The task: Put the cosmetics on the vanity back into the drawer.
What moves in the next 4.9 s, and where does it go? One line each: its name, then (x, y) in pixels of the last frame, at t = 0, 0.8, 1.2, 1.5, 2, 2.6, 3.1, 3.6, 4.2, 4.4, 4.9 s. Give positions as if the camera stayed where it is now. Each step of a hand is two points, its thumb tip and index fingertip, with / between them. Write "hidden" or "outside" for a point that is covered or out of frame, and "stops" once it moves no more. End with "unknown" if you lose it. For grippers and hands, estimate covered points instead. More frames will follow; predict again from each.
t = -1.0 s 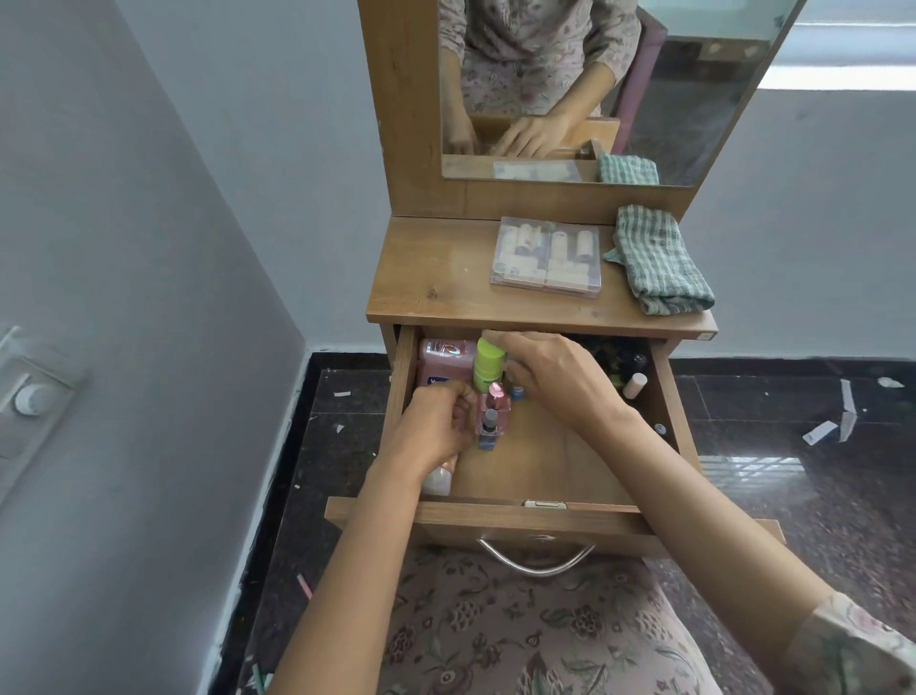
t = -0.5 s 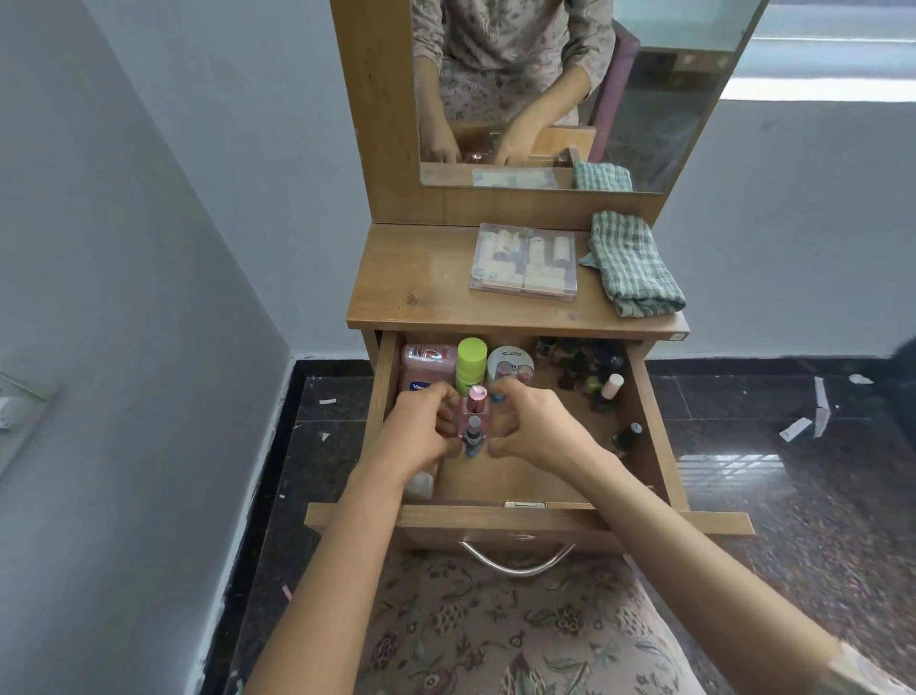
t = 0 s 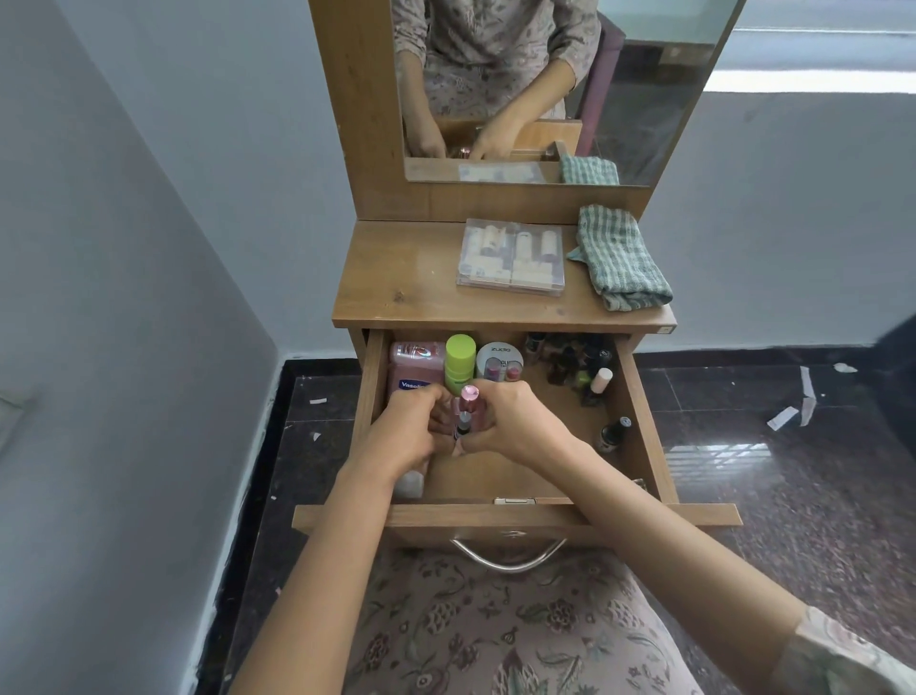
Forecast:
pink and grey-capped small cosmetic bottles: (467, 416) (474, 417) (473, 418) (475, 416) (487, 419) (588, 425) (641, 424) (640, 426) (648, 424) stops
dark nail polish bottle with black cap: (614, 434) (614, 434) (611, 438) (608, 418) (606, 410) (634, 396) stops
clear plastic box of white tubes: (512, 257) (512, 257) (512, 257) (512, 257) (512, 257) (512, 257) (512, 257) (512, 257) (512, 257) (512, 257) (513, 284)
left hand: (455, 451)/(459, 410) (470, 459)/(468, 407) (480, 458)/(476, 395) (478, 452)/(477, 396) (486, 453)/(484, 404) (575, 463)/(563, 425) (613, 467)/(601, 422) (617, 473)/(593, 407) (499, 252)/(479, 253) (461, 242)/(457, 266) (469, 273)/(474, 286)
right hand: (456, 455)/(466, 415) (507, 441)/(501, 391) (618, 430)/(610, 418) (618, 413)/(607, 397) (594, 398)/(593, 386) (650, 389)/(642, 384) (643, 437)/(626, 412) (644, 440)/(627, 415) (601, 291)/(582, 284) (576, 279)/(560, 285) (563, 303)/(568, 325)

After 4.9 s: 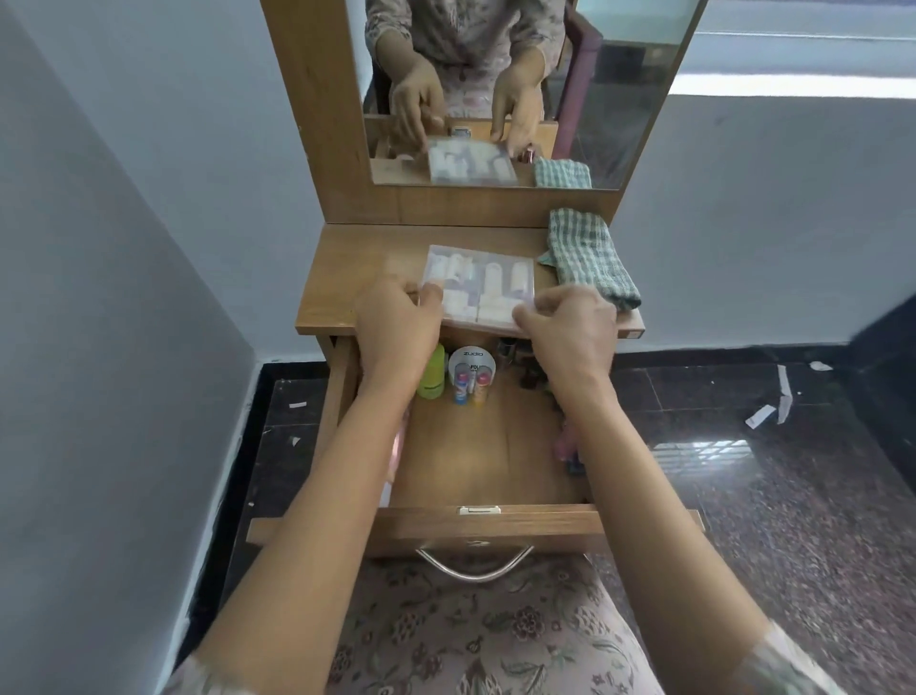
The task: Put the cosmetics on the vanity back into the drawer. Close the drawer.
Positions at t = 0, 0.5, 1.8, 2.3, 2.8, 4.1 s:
clear plastic box of white tubes: (478, 289) (472, 433) (465, 454) (465, 453) (465, 453) hidden
wooden drawer with metal handle: (478, 467) (478, 467) (478, 467) (476, 507) (469, 465) (464, 364)
left hand: (431, 279)/(437, 292) (425, 456)/(404, 434) (442, 424)/(421, 422) (282, 466)/(236, 449) (263, 437)/(215, 425) (348, 330)/(310, 297)
right hand: (528, 309)/(533, 331) (521, 458)/(529, 438) (517, 434)/(515, 422) (658, 490)/(696, 457) (637, 428)/(679, 400) (537, 331)/(637, 296)

